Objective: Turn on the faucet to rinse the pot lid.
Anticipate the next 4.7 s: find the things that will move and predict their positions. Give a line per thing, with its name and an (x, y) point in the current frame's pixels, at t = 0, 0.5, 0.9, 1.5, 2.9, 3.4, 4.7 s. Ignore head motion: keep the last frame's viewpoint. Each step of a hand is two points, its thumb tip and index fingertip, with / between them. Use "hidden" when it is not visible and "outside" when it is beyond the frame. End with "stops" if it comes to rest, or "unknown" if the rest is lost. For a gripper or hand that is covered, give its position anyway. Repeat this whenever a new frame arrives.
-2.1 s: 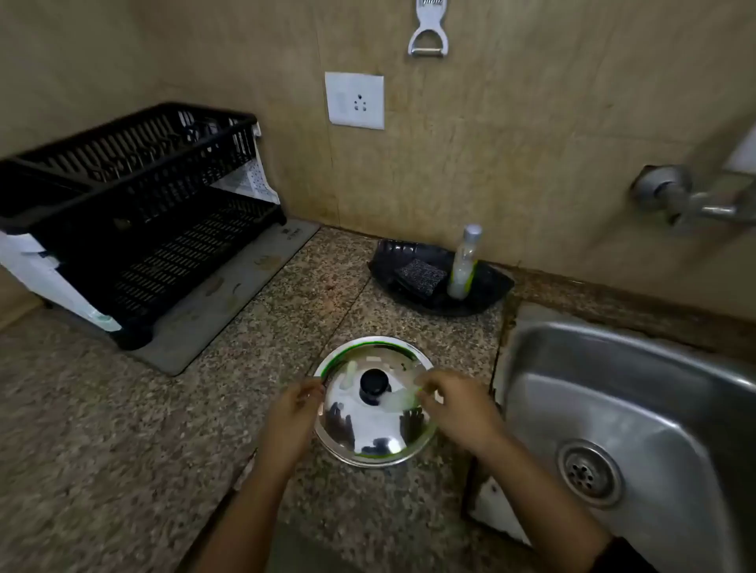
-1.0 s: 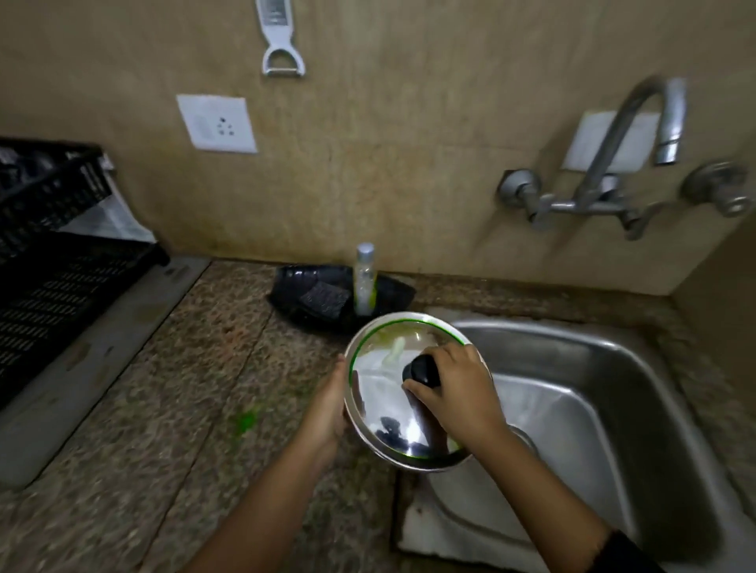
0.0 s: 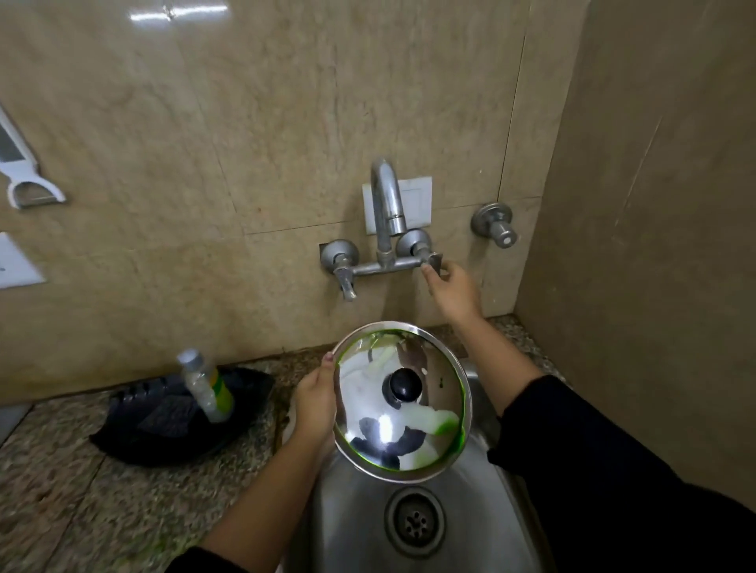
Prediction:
steel pot lid with black knob: (400, 401) (414, 398) (415, 395) (423, 396) (402, 387) (391, 367) (412, 396)
left hand: (333, 354)/(354, 367) (348, 351)/(368, 363) (348, 347)/(368, 360) (361, 343)/(377, 360) (343, 337)/(356, 353) (325, 345)/(344, 360) (346, 343)/(372, 361)
right hand: (422, 262)/(425, 276) (434, 244)/(427, 274) (430, 286)/(442, 286) (367, 376)/(365, 340) (408, 317)/(404, 317) (403, 352)/(404, 323) (369, 389)/(350, 361)

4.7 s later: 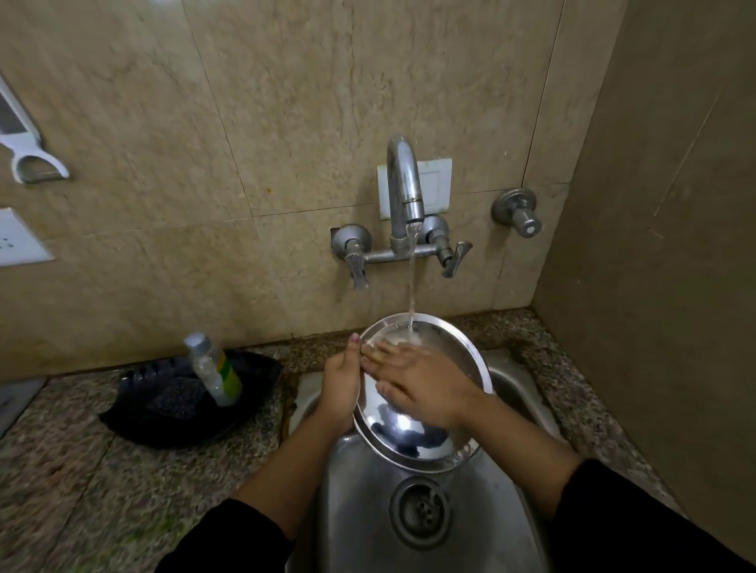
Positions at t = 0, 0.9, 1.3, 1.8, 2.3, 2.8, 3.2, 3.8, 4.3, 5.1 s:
steel pot lid with black knob: (422, 391) (388, 367) (404, 384) (420, 411) (423, 388) (415, 378) (431, 381) (422, 381) (430, 413) (416, 399)
left hand: (355, 333)/(382, 353) (319, 346)/(340, 359) (350, 369)/(369, 385) (349, 359)/(377, 374) (348, 349)/(373, 364) (344, 345)/(367, 360) (354, 343)/(379, 359) (353, 341)/(373, 358) (397, 371)/(397, 363) (390, 356)/(391, 349)
right hand: (378, 382)/(358, 353) (426, 426)/(420, 369) (430, 396)/(412, 378) (426, 364)/(428, 356) (377, 421)/(365, 372) (391, 427)/(377, 381) (372, 399)/(363, 354) (403, 389)/(393, 346) (402, 333)/(394, 330) (374, 322)/(391, 330)

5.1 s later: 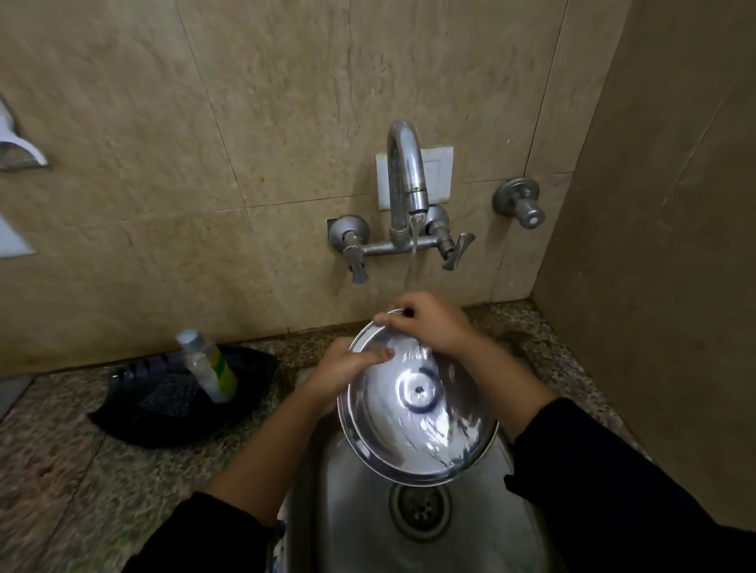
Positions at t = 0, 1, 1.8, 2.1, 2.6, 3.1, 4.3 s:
left hand: (391, 352)/(392, 345) (387, 354)/(392, 348) (386, 357)/(387, 356) (388, 355)/(395, 348) (385, 347)/(389, 343) (385, 349)/(386, 343) (390, 359)/(390, 360)
right hand: (375, 317)/(392, 325) (362, 336)/(354, 333) (414, 314)/(414, 317) (363, 339)/(353, 337) (364, 326)/(356, 324) (387, 304)/(386, 315) (397, 317)/(399, 329)

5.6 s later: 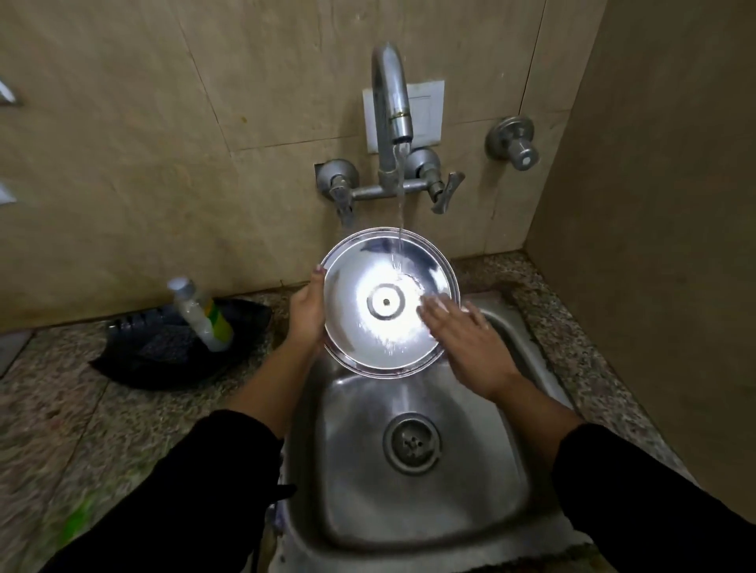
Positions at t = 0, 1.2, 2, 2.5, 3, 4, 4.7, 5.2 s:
steel pot lid with black knob: (389, 302) (404, 326) (383, 318) (448, 310) (389, 289) (402, 313) (400, 330) (398, 320)
left hand: (323, 264)/(342, 287) (356, 270)/(360, 294) (320, 264)/(337, 280) (403, 246)/(413, 268) (324, 264)/(340, 281) (345, 253)/(350, 284) (369, 264)/(372, 291) (343, 300)/(343, 312)
right hand: (452, 352)/(425, 305) (412, 249)/(426, 268) (426, 234)/(420, 257) (492, 239)/(483, 253) (442, 251)/(435, 251) (453, 170)/(434, 203) (370, 258)/(396, 268) (440, 272)/(429, 260)

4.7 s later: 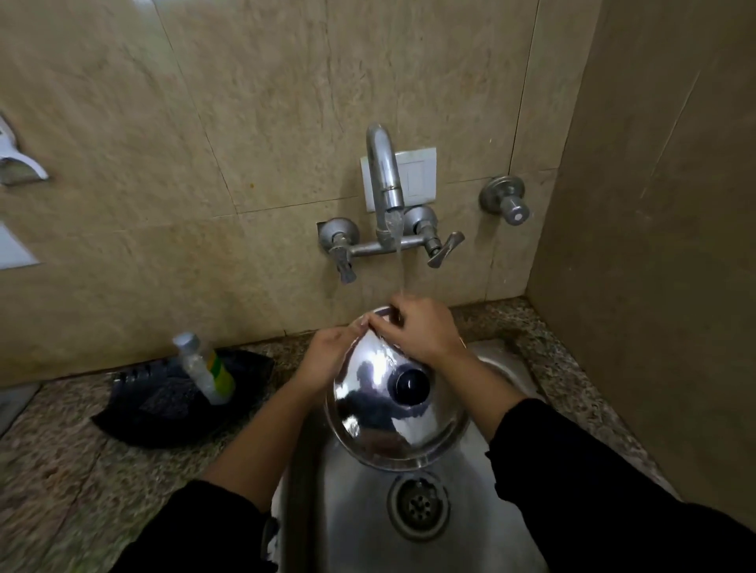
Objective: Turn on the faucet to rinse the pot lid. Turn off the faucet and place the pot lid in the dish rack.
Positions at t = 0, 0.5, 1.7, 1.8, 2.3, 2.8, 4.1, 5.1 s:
steel pot lid with black knob: (399, 388) (398, 374) (416, 376) (399, 371) (402, 376) (380, 373) (387, 359) outside
left hand: (367, 321)/(371, 347) (343, 355)/(343, 366) (344, 341)/(367, 354) (329, 341)/(351, 356) (337, 333)/(359, 347) (324, 331)/(330, 345) (319, 387)/(323, 379) outside
right hand: (368, 315)/(395, 323) (439, 325)/(428, 312) (368, 429)/(356, 368) (385, 441)/(361, 390) (418, 316)/(419, 324) (449, 260)/(443, 262) (417, 343)/(412, 329) outside

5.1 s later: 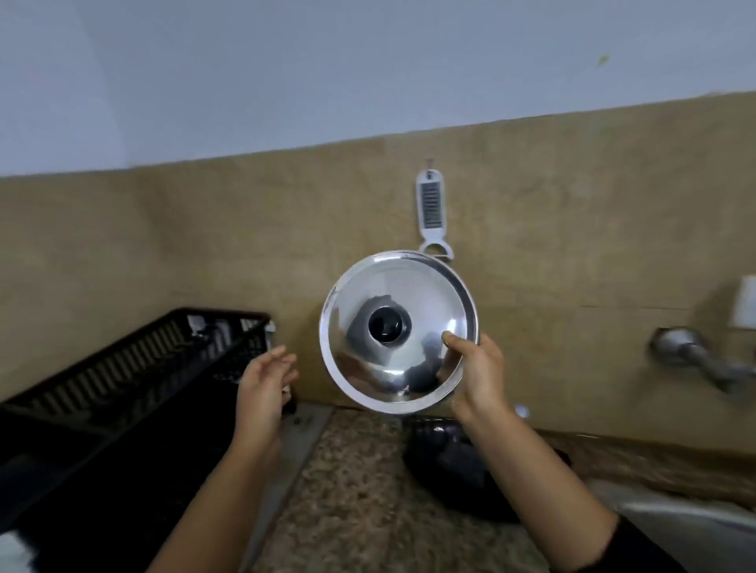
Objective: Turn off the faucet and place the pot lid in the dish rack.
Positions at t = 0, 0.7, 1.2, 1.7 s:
steel pot lid with black knob: (398, 331) (199, 278) (201, 299) (204, 310)
left hand: (285, 354)/(287, 345) (120, 330)/(126, 327) (128, 336)/(134, 332) (136, 338)/(142, 336)
right hand: (442, 338)/(448, 331) (228, 271)/(229, 270) (224, 287)/(224, 285) (224, 295)/(231, 297)

